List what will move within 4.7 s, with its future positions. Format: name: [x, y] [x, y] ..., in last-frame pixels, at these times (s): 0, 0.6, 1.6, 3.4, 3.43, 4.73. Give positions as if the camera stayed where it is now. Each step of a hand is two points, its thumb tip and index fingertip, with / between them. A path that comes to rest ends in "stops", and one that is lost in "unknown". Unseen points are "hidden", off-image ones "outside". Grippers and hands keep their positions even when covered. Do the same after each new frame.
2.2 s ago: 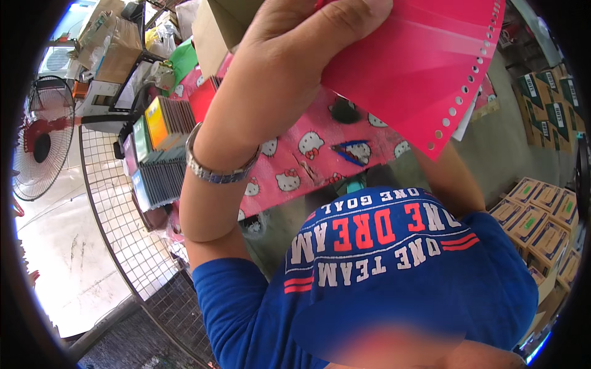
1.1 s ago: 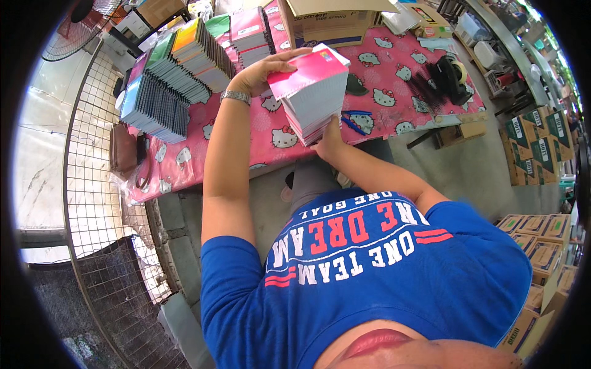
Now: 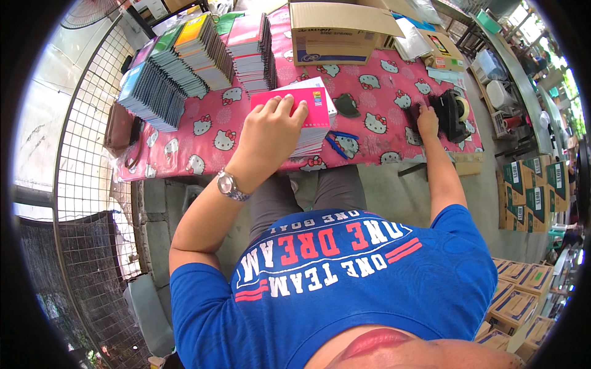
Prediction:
pink notebook: [303, 106] [295, 96] [296, 87] [283, 96] [284, 95] [300, 92]
dark green pad: [346, 105] [346, 105] [346, 105] [346, 105] [346, 105] [347, 56]
black spiral coil: [416, 113] [360, 96] hidden [341, 88] [342, 88] [319, 73]
left hand: [295, 123]/[300, 104] [287, 94]/[289, 81] [292, 82]/[290, 69] [323, 98]/[319, 78] [321, 98]/[317, 79] [287, 82]/[276, 65]
right hand: [420, 110]/[421, 106] [355, 97]/[348, 89] [307, 137]/[312, 99] [340, 83]/[324, 58] [338, 84]/[321, 59] [363, 68]/[328, 49]

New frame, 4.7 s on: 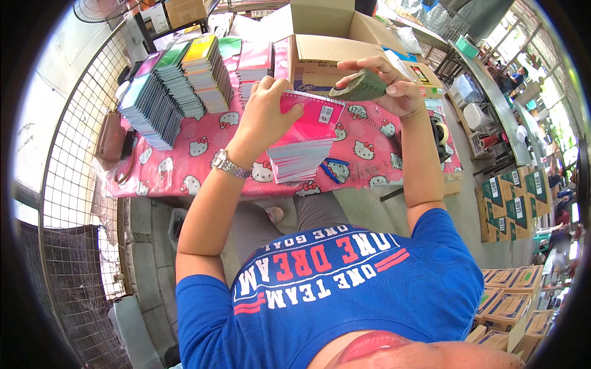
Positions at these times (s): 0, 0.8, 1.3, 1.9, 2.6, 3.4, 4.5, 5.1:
pink notebook: [309, 115] [306, 116] [307, 99] [312, 96] [308, 81] [222, 138] [226, 162] [226, 162]
pink notebook: hidden hidden hidden hidden hidden [299, 125] [312, 122] [307, 107]
dark green pad: [360, 87] [335, 75] [349, 137] stops
blue-handled pliers: [332, 168] [332, 168] [327, 164] [299, 122] [304, 139] [346, 138] [331, 167] [331, 167]
black spiral coil: [328, 100] [310, 100] [308, 82] [311, 84] [313, 75] [210, 135] hidden hidden
black spiral coil: hidden hidden hidden hidden hidden hidden [391, 102] [349, 103]
left hand: [299, 106]/[290, 89] [296, 109]/[286, 93] [284, 92]/[281, 90] [289, 101]/[287, 101] [280, 104]/[281, 93] [210, 151]/[205, 151] [306, 140]/[305, 134] [319, 101]/[309, 94]
right hand: [369, 98]/[339, 79] [334, 90]/[308, 78] [327, 167]/[335, 148] [306, 143]/[311, 108] [303, 153]/[303, 125] [342, 143]/[345, 130] [390, 103]/[387, 95] [337, 101]/[328, 90]

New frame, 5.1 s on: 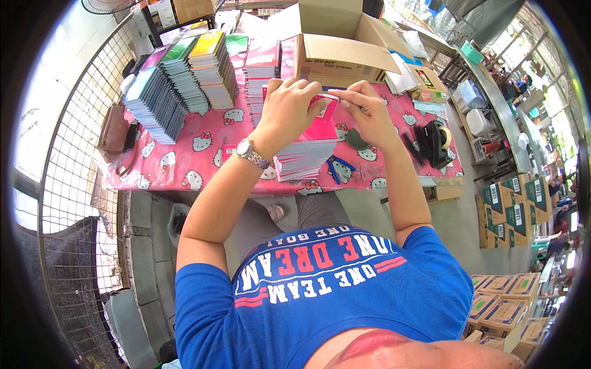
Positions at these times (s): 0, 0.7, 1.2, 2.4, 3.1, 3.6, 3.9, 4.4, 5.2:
pink notebook: [312, 108] [296, 115] [317, 120] [316, 117] [309, 100] [314, 102] [312, 86] [284, 108] [232, 157]
dark green pad: [356, 139] [356, 139] hidden [353, 86] [353, 137] stops
blue-handled pliers: [338, 167] [338, 167] [338, 167] [338, 167] [338, 167] [332, 122] [304, 126] [344, 156] [337, 172]
black spiral coil: [356, 105] [348, 117] [357, 110] [341, 109] [310, 82] [313, 87] [313, 79] hidden hidden
left hand: [325, 102]/[316, 95] [331, 115]/[333, 103] [323, 113]/[314, 93] [309, 106]/[304, 89] [291, 89]/[287, 92] [295, 101]/[293, 100] [287, 106]/[286, 95] [232, 119]/[230, 115] [311, 144]/[314, 137]
right hand: [343, 103]/[334, 91] [352, 99]/[347, 84] [346, 119]/[348, 114] [351, 90]/[324, 83] [334, 155]/[344, 137] [332, 138]/[344, 104] [313, 143]/[310, 115] [341, 159]/[345, 144] [396, 132]/[397, 127]

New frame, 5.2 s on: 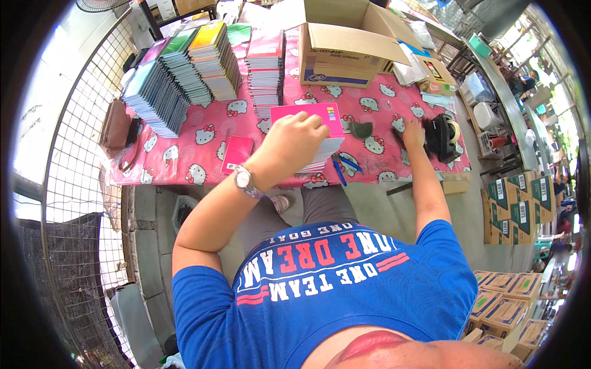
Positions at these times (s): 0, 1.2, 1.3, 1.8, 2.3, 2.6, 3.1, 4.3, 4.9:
pink notebook: [314, 120] [321, 108] [323, 107] [325, 108] [326, 110] [325, 108] [326, 109] [327, 113] [328, 116]
dark green pad: [361, 130] [361, 130] [361, 130] [361, 130] [361, 130] [361, 130] [361, 130] [358, 126] [354, 89]
black spiral coil: [400, 137] [363, 100] [364, 101] [366, 97] [365, 103] [364, 104] [369, 109] [380, 126] [364, 115]
left hand: [318, 137]/[322, 131] [331, 105]/[328, 96] [333, 105]/[329, 97] [338, 105]/[332, 99] [340, 107]/[335, 100] [339, 106]/[334, 100] [342, 106]/[333, 100] [320, 112]/[339, 99] [313, 106]/[311, 88]
right hand: [406, 125]/[407, 120] [359, 90]/[349, 89] [360, 91]/[351, 91] [357, 83]/[366, 92] [351, 88]/[362, 99] [349, 89]/[361, 99] [362, 111]/[353, 98] [353, 125]/[363, 115] [365, 105]/[346, 94]

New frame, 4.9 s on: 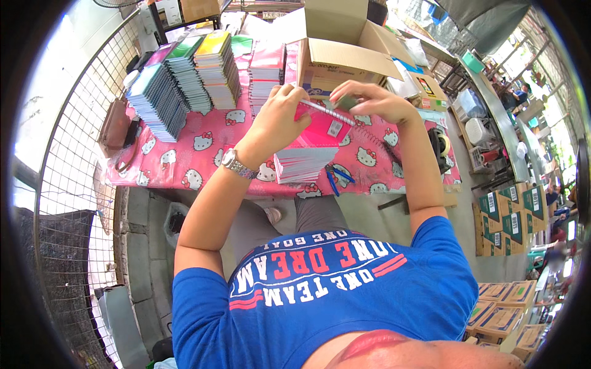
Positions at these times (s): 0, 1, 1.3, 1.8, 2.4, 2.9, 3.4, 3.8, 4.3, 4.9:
pink notebook: [321, 125] [315, 119] [315, 109] [328, 89] [305, 86] [239, 123] [237, 138] [235, 154] stops
pink notebook: hidden hidden hidden hidden hidden [307, 131] [307, 131] [307, 131] [313, 117] [308, 120]
dark green pad: [346, 101] [324, 95] [348, 143] stops
blue-handled pliers: [336, 177] [336, 177] [336, 177] [330, 126] [309, 127] [357, 133] [339, 173] stops
black spiral coil: [356, 125] [323, 104] [316, 95] [336, 83] [320, 73] [226, 118] hidden hidden hidden hidden
black spiral coil: hidden hidden hidden hidden hidden hidden [391, 150] [388, 151] [359, 118] [352, 125]
left hand: [308, 116]/[307, 99] [302, 109]/[300, 93] [293, 101]/[292, 97] [307, 105]/[310, 93] [291, 109]/[292, 96] [224, 136]/[220, 132] [259, 134]/[256, 122] [310, 148]/[312, 143] [322, 115]/[319, 105] [328, 122]/[333, 109]
right hand: [356, 115]/[339, 106] [331, 110]/[327, 101] [328, 166]/[341, 147] [331, 138]/[338, 107] [315, 139]/[320, 109] [349, 141]/[353, 128] [389, 151]/[396, 148] [391, 128]/[389, 118] [346, 117]/[340, 108] [348, 113]/[343, 102]

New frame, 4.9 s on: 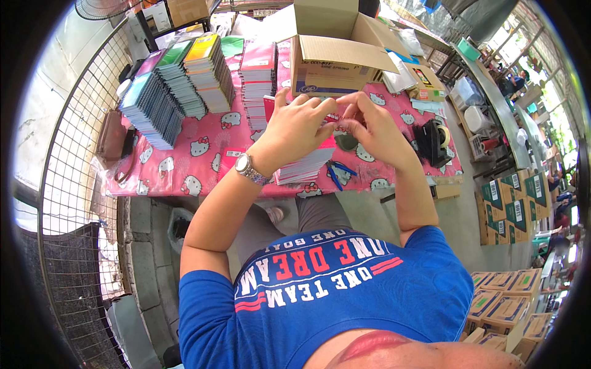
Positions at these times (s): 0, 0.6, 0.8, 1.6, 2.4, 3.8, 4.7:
pink notebook: [305, 119] [331, 126] [314, 128] [315, 120] [314, 118] [266, 87] [230, 167]
dark green pad: [346, 141] [357, 136] [361, 95] [349, 81] [343, 101] hidden [348, 136]
blue-handled pliers: [338, 173] [338, 173] [338, 173] [338, 173] [338, 173] [316, 131] [334, 174]
black spiral coil: [351, 123] [379, 143] [358, 137] [338, 111] [323, 104] [278, 90] [245, 164]
left hand: [326, 121]/[329, 107] [321, 123]/[317, 105] [317, 127]/[311, 108] [299, 110]/[295, 95] [298, 108]/[293, 95] [260, 110]/[259, 100] [311, 148]/[314, 141]
right hand: [346, 110]/[340, 100] [344, 138]/[344, 127] [367, 103]/[361, 90] [353, 95]/[345, 82] [342, 114]/[344, 108] [319, 143]/[313, 120] [390, 143]/[392, 139]

